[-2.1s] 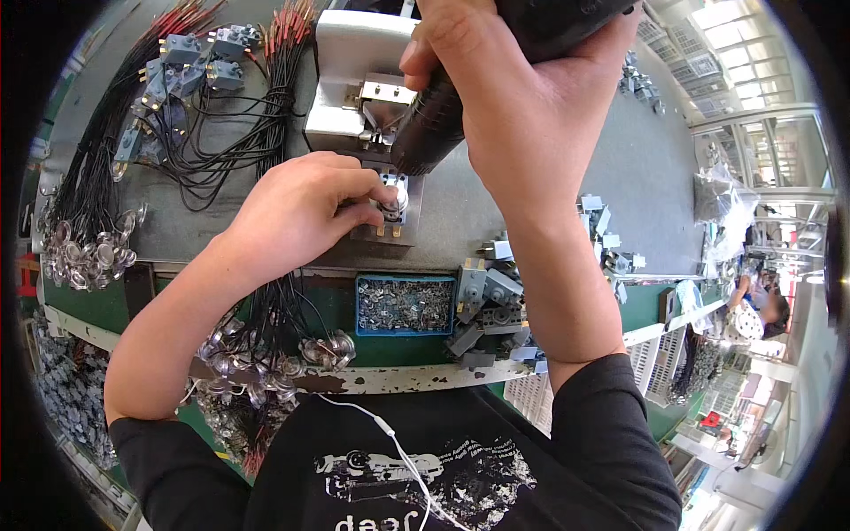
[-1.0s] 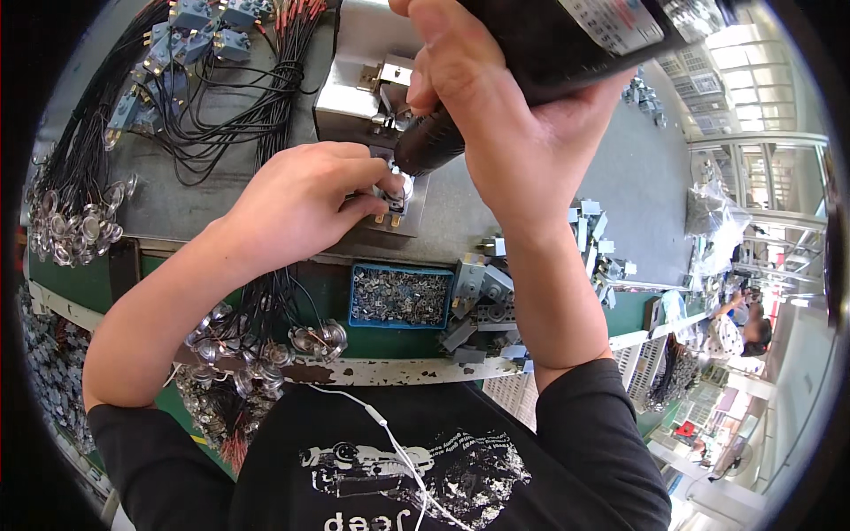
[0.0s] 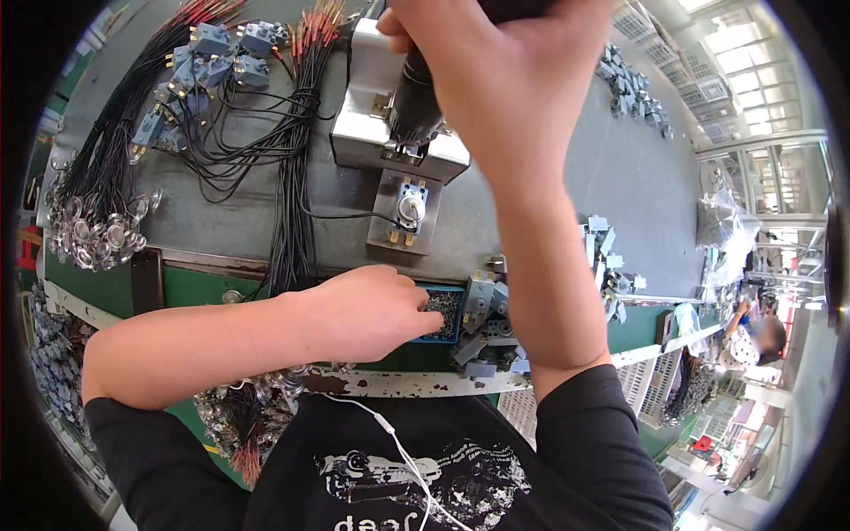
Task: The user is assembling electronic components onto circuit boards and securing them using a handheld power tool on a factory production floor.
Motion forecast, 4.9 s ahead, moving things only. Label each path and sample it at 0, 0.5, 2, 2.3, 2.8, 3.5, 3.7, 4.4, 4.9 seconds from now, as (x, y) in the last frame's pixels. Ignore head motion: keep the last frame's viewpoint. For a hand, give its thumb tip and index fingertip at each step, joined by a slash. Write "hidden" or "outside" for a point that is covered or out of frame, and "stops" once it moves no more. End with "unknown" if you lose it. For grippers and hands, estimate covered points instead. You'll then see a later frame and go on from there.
black electric screwdriver: (445, 46) (545, 68) (595, 143) (571, 123) (577, 163) (558, 92) stops
gray thermostat housing: hidden hidden hidden hidden hidden hidden (530, 246) (411, 208) (412, 210)
left hand: (397, 334)/(408, 326) (384, 221)/(389, 210) (403, 227)/(404, 199) (402, 228)/(408, 188) (405, 229)/(412, 194) (191, 37)/(176, 7) (269, 144)/(269, 119) (290, 279)/(276, 271) (356, 250)/(373, 231)
right hand: outside outside (529, 97)/(548, 49) (502, 97)/(518, 44) (452, 165)/(468, 78) (513, 272)/(499, 235) (525, 262)/(517, 223) (408, 230)/(398, 187) (407, 312)/(398, 264)

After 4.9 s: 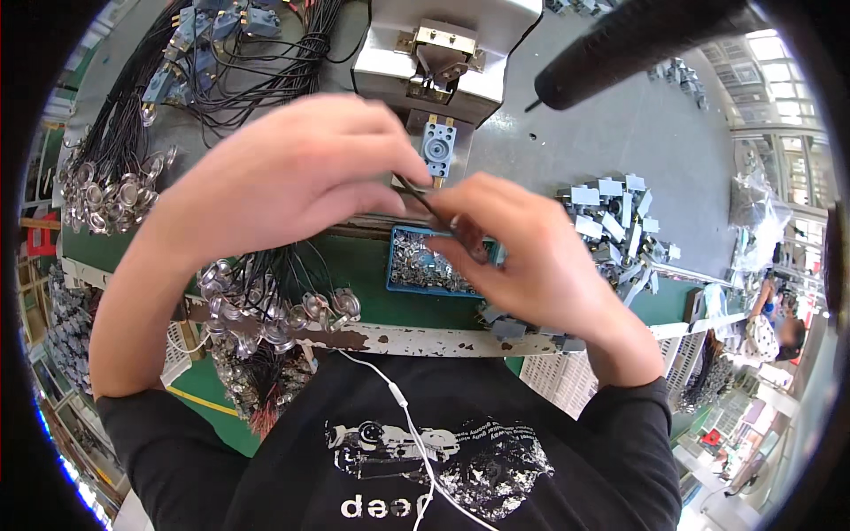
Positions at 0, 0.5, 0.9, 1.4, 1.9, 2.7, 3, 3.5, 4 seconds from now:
black electric screwdriver: (637, 40) (637, 40) (637, 40) (637, 40) (637, 40) (637, 40) (637, 40) (637, 40) (579, 41)
metal sensor disc with black lead: (467, 236) (465, 228) (454, 187) (512, 162) (485, 197) (479, 202) (436, 232) (438, 136) (434, 151)
left hand: (375, 190)/(394, 170) (355, 187)/(388, 169) (330, 180)/(354, 167) (419, 178)/(427, 157) (406, 193)/(416, 183) (403, 201)/(436, 196) (392, 249)/(406, 256) (407, 163)/(431, 134) (406, 166)/(414, 149)
right hand: (431, 260)/(422, 207) (454, 245)/(450, 227) (452, 199)/(436, 148) (497, 174)/(522, 127) (489, 200)/(460, 173) (473, 220)/(457, 170) (430, 244)/(421, 214) (468, 194)/(472, 113) outside

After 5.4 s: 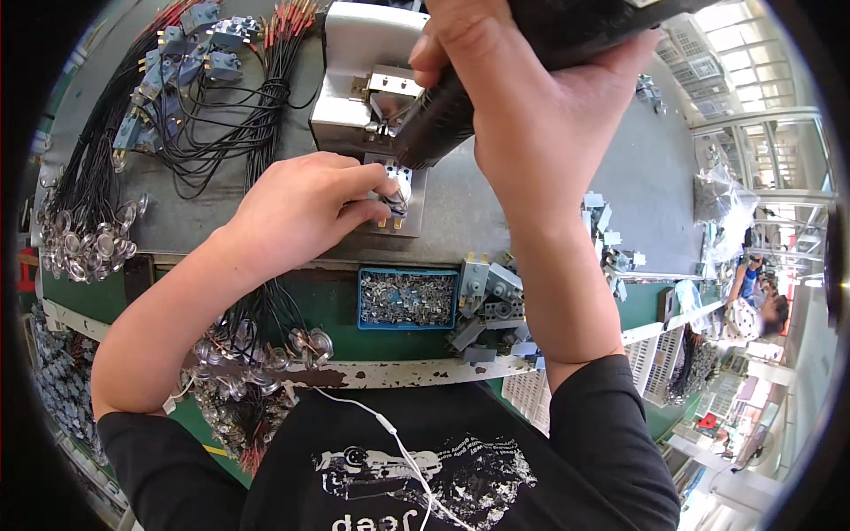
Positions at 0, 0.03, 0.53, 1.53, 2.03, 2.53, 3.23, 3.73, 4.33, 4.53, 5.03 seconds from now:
black electric screwdriver: (518, 46) (518, 47) (503, 47) (507, 60) (484, 62) (449, 67) (448, 70) (477, 78) (460, 74) (427, 94) (403, 154)
metal sensor disc with black lead: (397, 190) (398, 190) (394, 193) (404, 192) (406, 189) (406, 192) (401, 199) (407, 202) (393, 204) (400, 206) (412, 203)
left hand: (379, 212)/(379, 192) (379, 213)/(380, 192) (381, 213)/(380, 192) (373, 216)/(382, 189) (378, 215)/(377, 190) (378, 214)/(376, 191) (378, 214)/(378, 194) (381, 225)/(383, 203) (379, 219)/(385, 199) (371, 212)/(381, 194) (371, 229)/(382, 193)
right hand: outside outside (379, 31)/(418, 4) outside (363, 23)/outside (363, 12)/outside (466, 42)/outside (372, 75)/outside (342, 62)/outside (351, 24)/outside (400, 1)/outside

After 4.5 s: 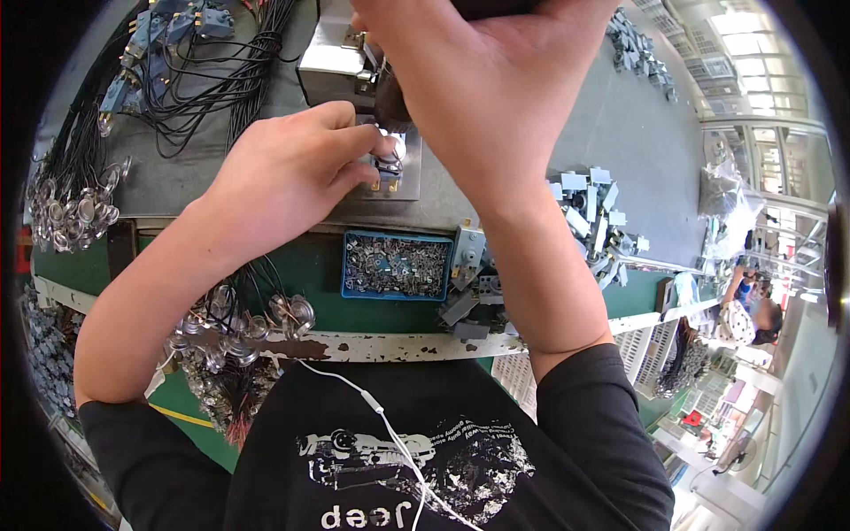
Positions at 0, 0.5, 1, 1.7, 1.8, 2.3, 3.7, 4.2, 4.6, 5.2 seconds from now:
black electric screwdriver: (432, 33) (394, 98) (530, 55) outside outside (406, 6) (607, 67) (596, 48) (544, 37) (514, 18)
metal sensor disc with black lead: (390, 150) (406, 150) (403, 151) (394, 130) (394, 130) (394, 130) (387, 152) (371, 155) (373, 162) hidden
left hand: (363, 169)/(375, 149) (362, 188)/(377, 149) (355, 168)/(379, 144) (377, 285)/(378, 281) (379, 287)/(380, 282) (381, 294)/(387, 285) (380, 171)/(385, 131) (378, 178)/(387, 132) (377, 181)/(391, 138) unknown

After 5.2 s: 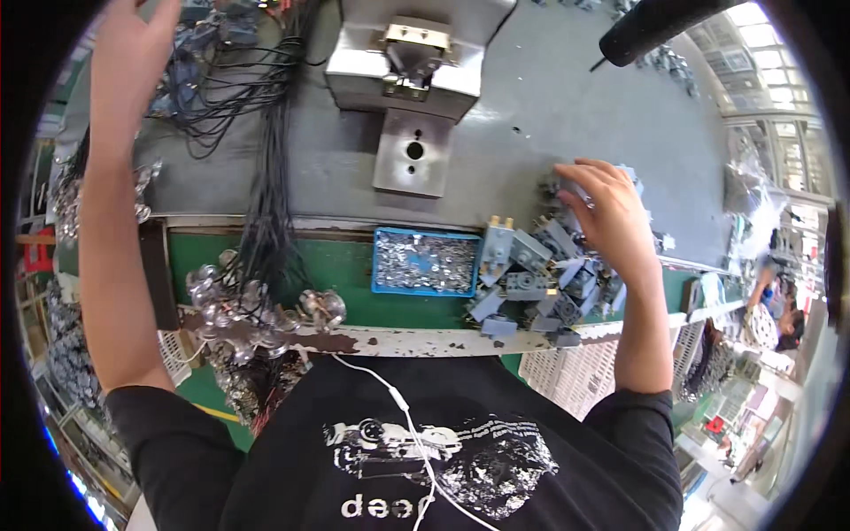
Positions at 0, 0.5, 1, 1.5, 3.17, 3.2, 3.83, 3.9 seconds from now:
gray thermostat housing: (571, 190) (420, 130) (415, 151) stops
metal sensor disc with black lead: hidden hidden (342, 265) (427, 282) (433, 214) (423, 213) (396, 232) (398, 231)
right hand: (574, 192)/(562, 159) (410, 147)/(401, 95) (431, 182)/(410, 142) (430, 277)/(409, 197) (428, 224)/(401, 199) (422, 223)/(395, 203) (430, 186)/(428, 137) (431, 185)/(431, 138)

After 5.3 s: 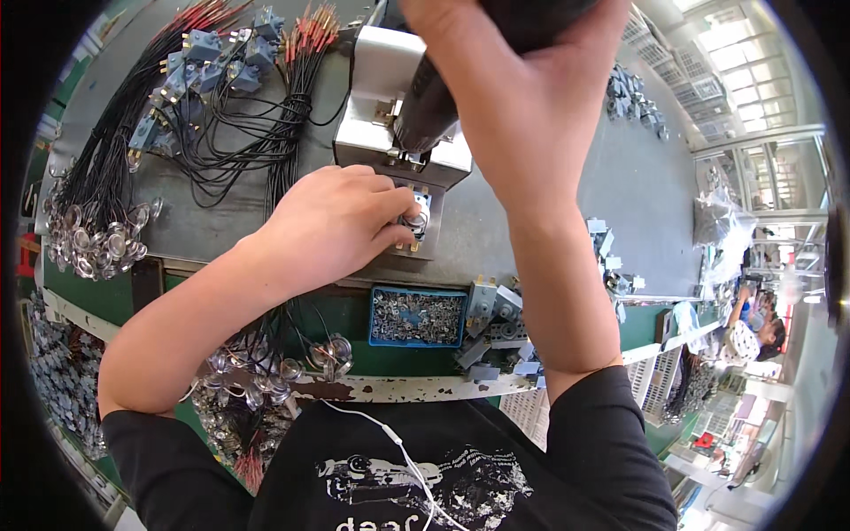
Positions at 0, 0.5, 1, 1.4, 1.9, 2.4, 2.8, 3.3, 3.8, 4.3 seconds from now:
black electric screwdriver: (471, 46) (572, 88) (522, 80) (502, 89) (478, 100) (516, 101) (516, 88) (486, 87) (475, 132) (462, 121)
right hand: (432, 2)/outside (427, 22)/outside (427, 48)/(528, 11) (400, 59)/(503, 3) (410, 61)/(508, 7) (433, 59)/(531, 0) (418, 64)/outside (395, 65)/outside (435, 111)/(503, 11) (418, 39)/outside

